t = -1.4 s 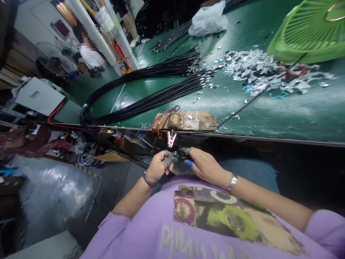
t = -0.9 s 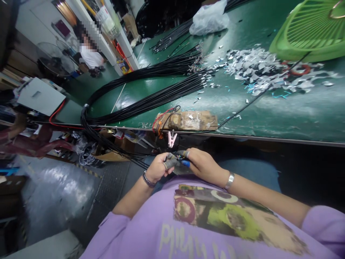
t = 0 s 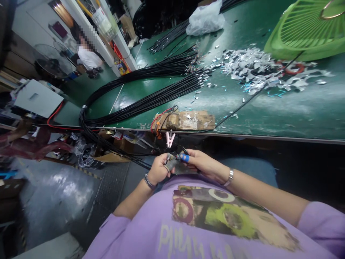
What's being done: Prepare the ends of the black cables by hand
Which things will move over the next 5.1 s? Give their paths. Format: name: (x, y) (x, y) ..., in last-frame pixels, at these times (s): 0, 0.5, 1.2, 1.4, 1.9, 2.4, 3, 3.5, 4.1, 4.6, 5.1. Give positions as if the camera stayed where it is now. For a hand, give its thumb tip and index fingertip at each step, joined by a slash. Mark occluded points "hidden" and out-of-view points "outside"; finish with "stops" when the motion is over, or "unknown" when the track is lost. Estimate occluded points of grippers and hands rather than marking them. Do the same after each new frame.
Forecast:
bunch of black cables: (125, 154) (125, 154) (122, 155) (121, 159) (124, 162) (124, 157) stops
left hand: (181, 160)/(174, 164) (178, 159)/(173, 163) (183, 176)/(176, 175) (182, 164)/(176, 167) (180, 158)/(176, 161) (180, 161)/(176, 164) (180, 161)/(173, 165) (180, 160)/(173, 165) (182, 162)/(174, 166) (178, 157)/(173, 162) (173, 157)/(171, 162)
right hand: (178, 155)/(183, 160) (186, 162)/(180, 160) (190, 177)/(190, 177) (181, 163)/(184, 163) (192, 164)/(183, 162) (191, 165)/(187, 164) (187, 161)/(184, 160) (188, 164)/(185, 164) (188, 164)/(185, 164) (180, 153)/(183, 157) (179, 161)/(181, 160)

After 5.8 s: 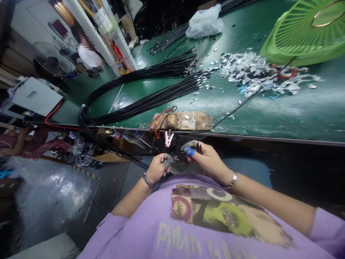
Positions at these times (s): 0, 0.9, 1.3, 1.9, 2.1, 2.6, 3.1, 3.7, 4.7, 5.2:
small black snips: (198, 148) (185, 155) (185, 154) (184, 154) (184, 153) (183, 153) (188, 154) (186, 155) hidden hidden
left hand: (175, 158)/(170, 164) (181, 173)/(173, 173) (172, 156)/(168, 161) (174, 158)/(169, 163) (174, 159)/(169, 165) (177, 163)/(171, 167) (178, 162)/(171, 165) (180, 165)/(172, 167) (172, 164)/(168, 164) (156, 161)/(157, 162)
right hand: (182, 151)/(183, 152) (182, 167)/(181, 164) (173, 164)/(177, 161) (173, 159)/(176, 159) (174, 160)/(177, 160) (174, 161)/(179, 159) (178, 156)/(176, 152) (180, 159)/(177, 154) (177, 163)/(179, 161) (165, 167)/(156, 153)

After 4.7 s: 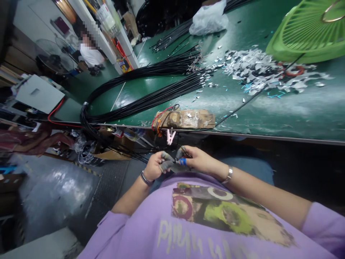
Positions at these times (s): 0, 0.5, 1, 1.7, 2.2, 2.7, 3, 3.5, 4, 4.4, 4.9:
bunch of black cables: (124, 151) (121, 153) (120, 152) (119, 151) (120, 150) (118, 150) (117, 150) stops
small black snips: hidden hidden hidden hidden (178, 157) (182, 152) (182, 152) (180, 154) (179, 156) (177, 163) (179, 139)
left hand: (174, 161)/(170, 162) (157, 159)/(158, 160) (158, 163)/(160, 163) (172, 169)/(167, 169) (174, 169)/(167, 166) (163, 155)/(162, 155) (162, 158)/(162, 157) (166, 164)/(164, 163) (170, 165)/(164, 163) (175, 167)/(167, 165) (163, 148)/(160, 150)
right hand: (179, 161)/(180, 159) (167, 165)/(158, 151) (173, 165)/(163, 164) (176, 171)/(178, 169) (172, 166)/(178, 166) (172, 139)/(176, 155) (179, 162)/(169, 159) (181, 165)/(176, 168) (172, 167)/(176, 166) (181, 166)/(182, 165) (169, 136)/(173, 145)

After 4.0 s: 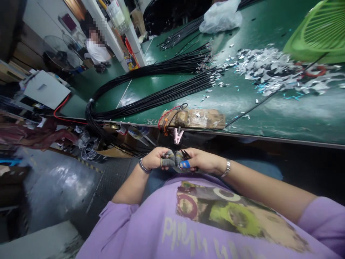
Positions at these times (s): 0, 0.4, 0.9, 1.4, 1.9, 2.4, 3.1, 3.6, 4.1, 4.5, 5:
small black snips: (186, 155) (184, 162) (187, 138) (184, 146) (184, 146) (193, 159) (193, 153) (198, 142) (187, 156) (195, 152) (190, 155)
left hand: (177, 165)/(170, 163) (181, 166)/(173, 164) (170, 146)/(166, 149) (172, 145)/(167, 148) (174, 145)/(167, 148) (176, 155)/(171, 157) (177, 161)/(173, 162) (177, 162)/(171, 162) (178, 159)/(184, 157) (182, 161)/(179, 166) (176, 158)/(178, 157)
right hand: (180, 166)/(182, 165) (187, 166)/(188, 165) (177, 135)/(180, 144) (176, 130)/(175, 140) (177, 130)/(174, 141) (184, 144)/(183, 162) (179, 155)/(184, 161) (184, 142)/(190, 148) (180, 162)/(182, 158) (184, 151)/(185, 159) (186, 158)/(188, 164)

